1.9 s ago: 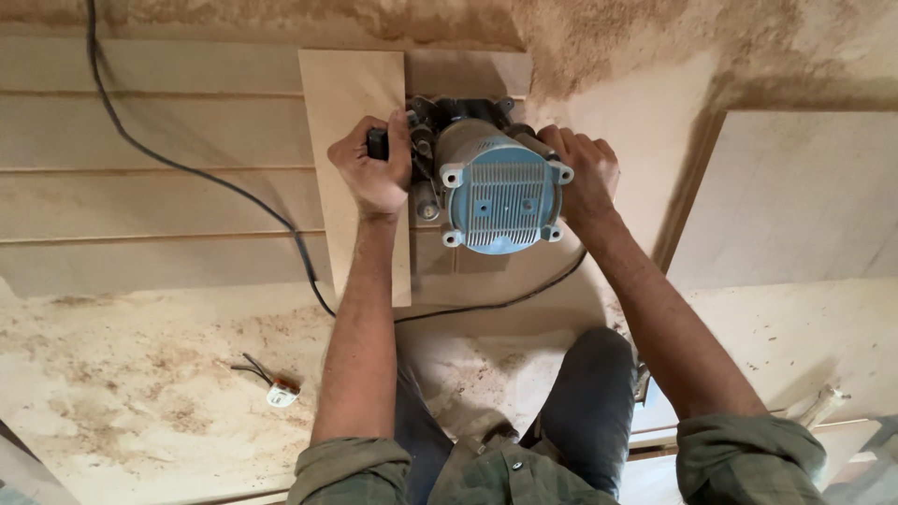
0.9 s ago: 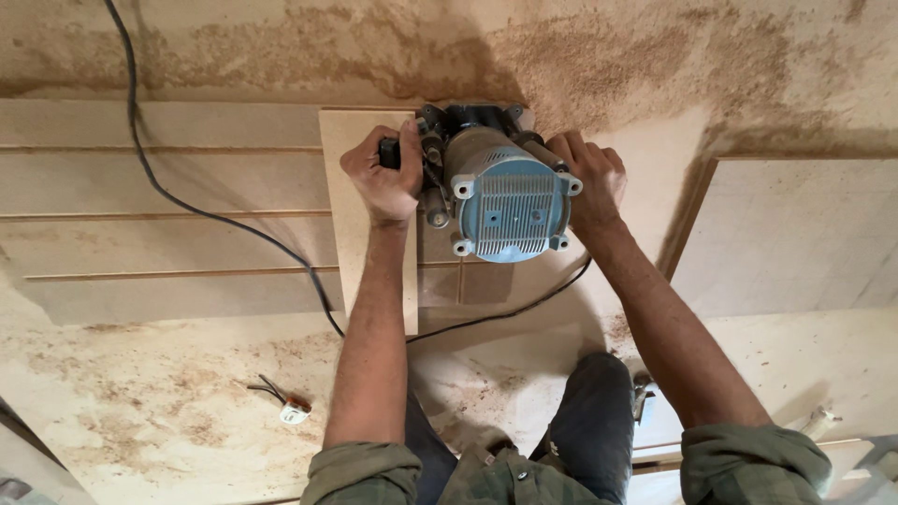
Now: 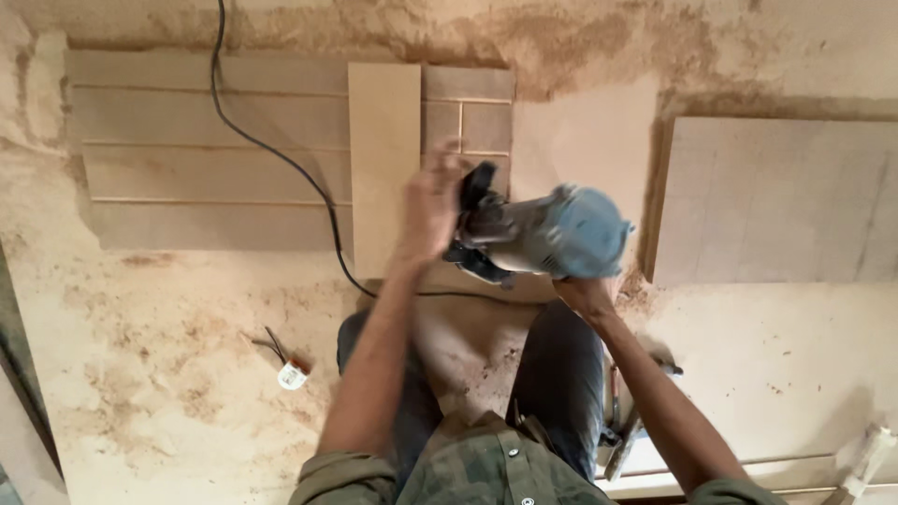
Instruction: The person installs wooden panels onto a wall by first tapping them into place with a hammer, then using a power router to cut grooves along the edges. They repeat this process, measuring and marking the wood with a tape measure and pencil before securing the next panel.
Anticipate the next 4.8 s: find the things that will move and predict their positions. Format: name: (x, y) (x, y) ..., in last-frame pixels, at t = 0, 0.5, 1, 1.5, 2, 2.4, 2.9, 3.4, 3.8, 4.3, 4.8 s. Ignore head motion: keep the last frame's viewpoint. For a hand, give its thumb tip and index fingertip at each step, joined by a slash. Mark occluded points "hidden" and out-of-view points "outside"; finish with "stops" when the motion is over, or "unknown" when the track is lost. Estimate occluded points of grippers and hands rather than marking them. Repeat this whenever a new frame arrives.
blue and silver power router: (536, 234) (614, 185) stops
narrow pale wooden guide board: (384, 168) (384, 168) (384, 168) (384, 168) (384, 168) (391, 172) (398, 185) (386, 177) (342, 174) (316, 177) (328, 212)
wooden-handled ball-peen hammer: (634, 421) (634, 421) (634, 421) (634, 421) (634, 421) (634, 421) (634, 421) (634, 421) (634, 421) (634, 421) (642, 398)
black power cord: (326, 196) (326, 196) (332, 201) (416, 148) (484, 146) stops
left hand: (440, 164)/(442, 153) (330, 368)/(326, 360) (362, 256)/(337, 243) (499, 269)/(495, 228) (380, 261)/(349, 239) (360, 254)/(327, 170) (362, 265)/(327, 188) (370, 264)/(323, 183) (344, 236)/(312, 196) (321, 272)/(311, 255) (295, 277)/(293, 251)
right hand: (551, 274)/(562, 243) (561, 229)/(560, 225) (548, 238)/(563, 218) (587, 369)/(604, 351) (439, 318)/(448, 298) (390, 241)/(399, 249) (400, 260)/(414, 270) (398, 288)/(414, 291) (357, 292)/(368, 270) (540, 367)/(574, 368) (612, 394)/(653, 410)

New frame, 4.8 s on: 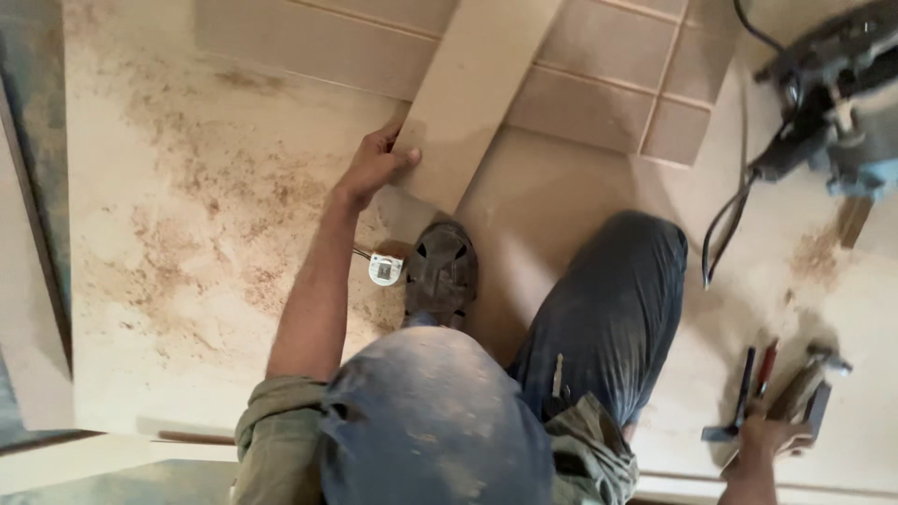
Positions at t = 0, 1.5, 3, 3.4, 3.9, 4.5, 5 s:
narrow pale wooden guide board: (474, 84) (477, 65) (482, 66) (399, 143) (390, 144) stops
wooden-handled ball-peen hammer: (793, 396) (442, 132) (592, 172) (584, 181) (507, 173) (515, 189) (531, 163)
left hand: (419, 155)/(418, 126) (406, 132)/(390, 132) (500, 144)/(464, 29) (391, 195)/(434, 115) (374, 201)/(426, 131) (373, 201)/(426, 136) (373, 196)/(424, 128)
right hand: (750, 386)/(799, 413) (461, 168)/(472, 132) (577, 180)/(576, 175) (563, 198)/(570, 202) (508, 201)/(528, 181) (507, 205)/(529, 187) (519, 196)/(545, 188)

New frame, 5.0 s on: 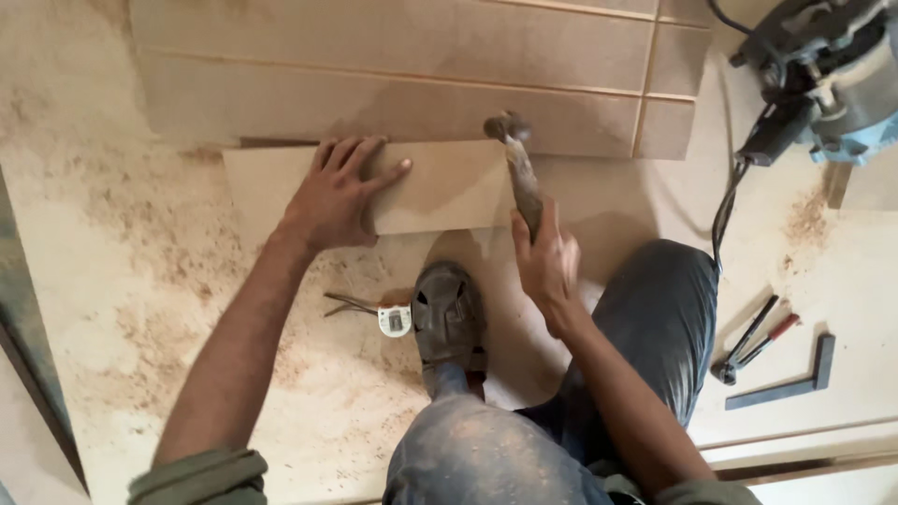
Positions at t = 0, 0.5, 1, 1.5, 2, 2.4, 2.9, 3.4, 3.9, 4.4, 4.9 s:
narrow pale wooden guide board: (372, 189) (409, 105) (454, 62) (523, 23) (510, 38) (526, 34) (521, 44) (518, 42) (512, 44) (509, 27) (530, 32)
wooden-handled ball-peen hammer: (523, 182) (607, 216) (598, 226) stops
left hand: (367, 241)/(409, 164) (348, 200)/(374, 155) (403, 137)/(406, 114) (451, 67)/(443, 61) (452, 34)/outside (503, 57)/outside (484, 63)/outside (484, 63)/outside (500, 54)/outside (518, 55)/outside (482, 65)/outside
right hand: (517, 217)/(540, 203) (575, 240)/(634, 214) (459, 253)/(467, 219) (485, 221)/(516, 184) (486, 196)/(510, 169) (475, 213)/(499, 189) (470, 217)/(492, 188) (462, 225)/(486, 192) (465, 229)/(488, 195) (475, 229)/(497, 197) (467, 246)/(493, 207)

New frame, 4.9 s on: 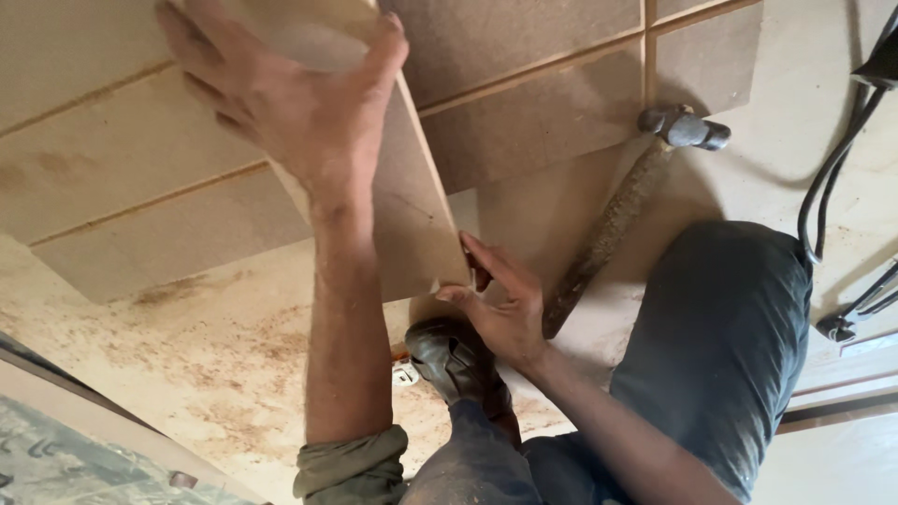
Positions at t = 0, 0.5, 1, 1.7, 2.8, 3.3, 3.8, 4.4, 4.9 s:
narrow pale wooden guide board: (351, 112) (192, 169) (243, 256) stops
wooden-handled ball-peen hammer: (622, 213) (631, 206) (647, 245) stops
small white tape measure: (404, 372) (404, 372) (394, 346) (377, 229) (402, 224) (403, 226) (401, 230) (395, 229) (376, 223)
left hand: (377, 50)/(197, 6) (293, 213)/(227, 204) (410, 352)/(399, 335) (413, 193)/(393, 187) (422, 182)/(410, 182) (419, 183)/(413, 181) (422, 185)/(416, 178) (429, 184)/(418, 179) (431, 185)/(420, 180)
right hand: (446, 292)/(464, 237) (592, 231)/(634, 205) (551, 258)/(569, 235) (598, 118)/(608, 107) (622, 125)/(627, 119) (760, 308)/(862, 252) (732, 253)/(759, 212) (516, 177)/(515, 170) (512, 168)/(506, 161)

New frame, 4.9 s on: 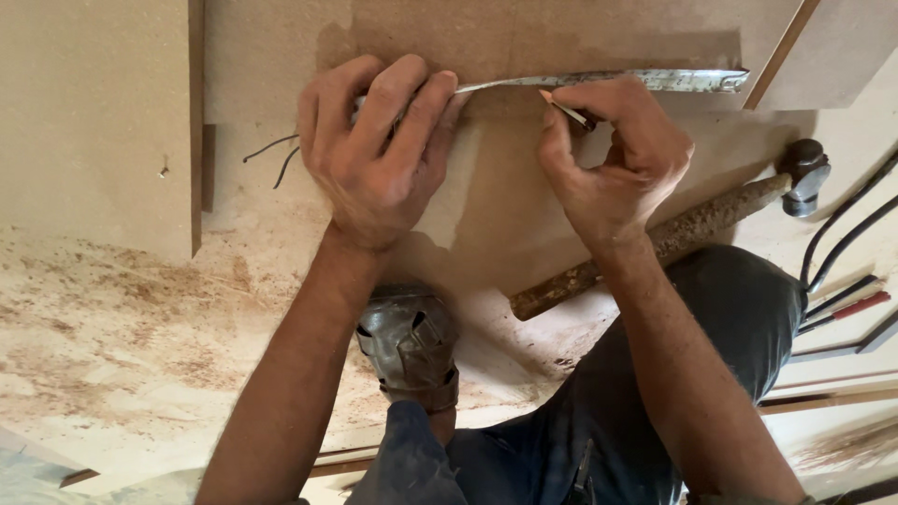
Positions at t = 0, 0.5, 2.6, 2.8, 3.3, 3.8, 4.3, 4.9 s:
narrow pale wooden guide board: (98, 112) (98, 112) outside outside outside outside outside outside
small white tape measure: (386, 119) (385, 119) (258, 282) stops
left hand: (451, 94)/(445, 79) (455, 96)/(447, 78) outside outside outside outside outside outside
right hand: (558, 104)/(563, 91) (559, 98)/(556, 88) outside (690, 241)/(692, 205) (453, 161)/(490, 100) (450, 171)/(486, 106) (452, 167)/(485, 107) (472, 172)/(514, 125)

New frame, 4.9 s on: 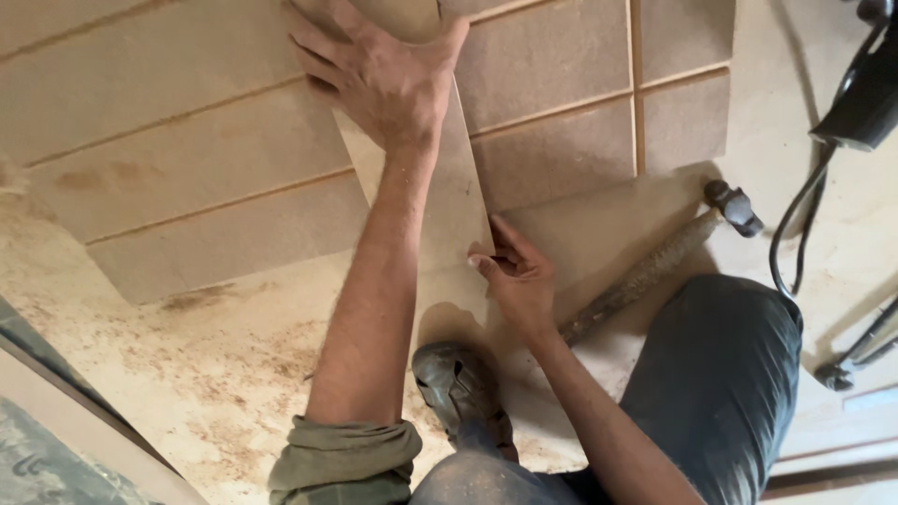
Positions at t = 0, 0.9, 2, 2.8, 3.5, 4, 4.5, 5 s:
narrow pale wooden guide board: (393, 105) (406, 86) (394, 64) (405, 86) (401, 70) (396, 51) (403, 69) (421, 182)
wooden-handled ball-peen hammer: (652, 269) (607, 91) outside outside outside outside (585, 148) (648, 272)
left hand: (465, 18)/outside (476, 9)/outside (475, 20)/outside (476, 1)/outside (471, 9)/outside (479, 28)/outside (480, 13)/outside (497, 210)/(376, 200)
right hand: (484, 259)/(506, 222) (589, 166)/(625, 130) (528, 37)/outside (544, 83)/(581, 38) (528, 33)/outside (568, 66)/(590, 31) (574, 196)/(604, 183) (627, 315)/(616, 305)

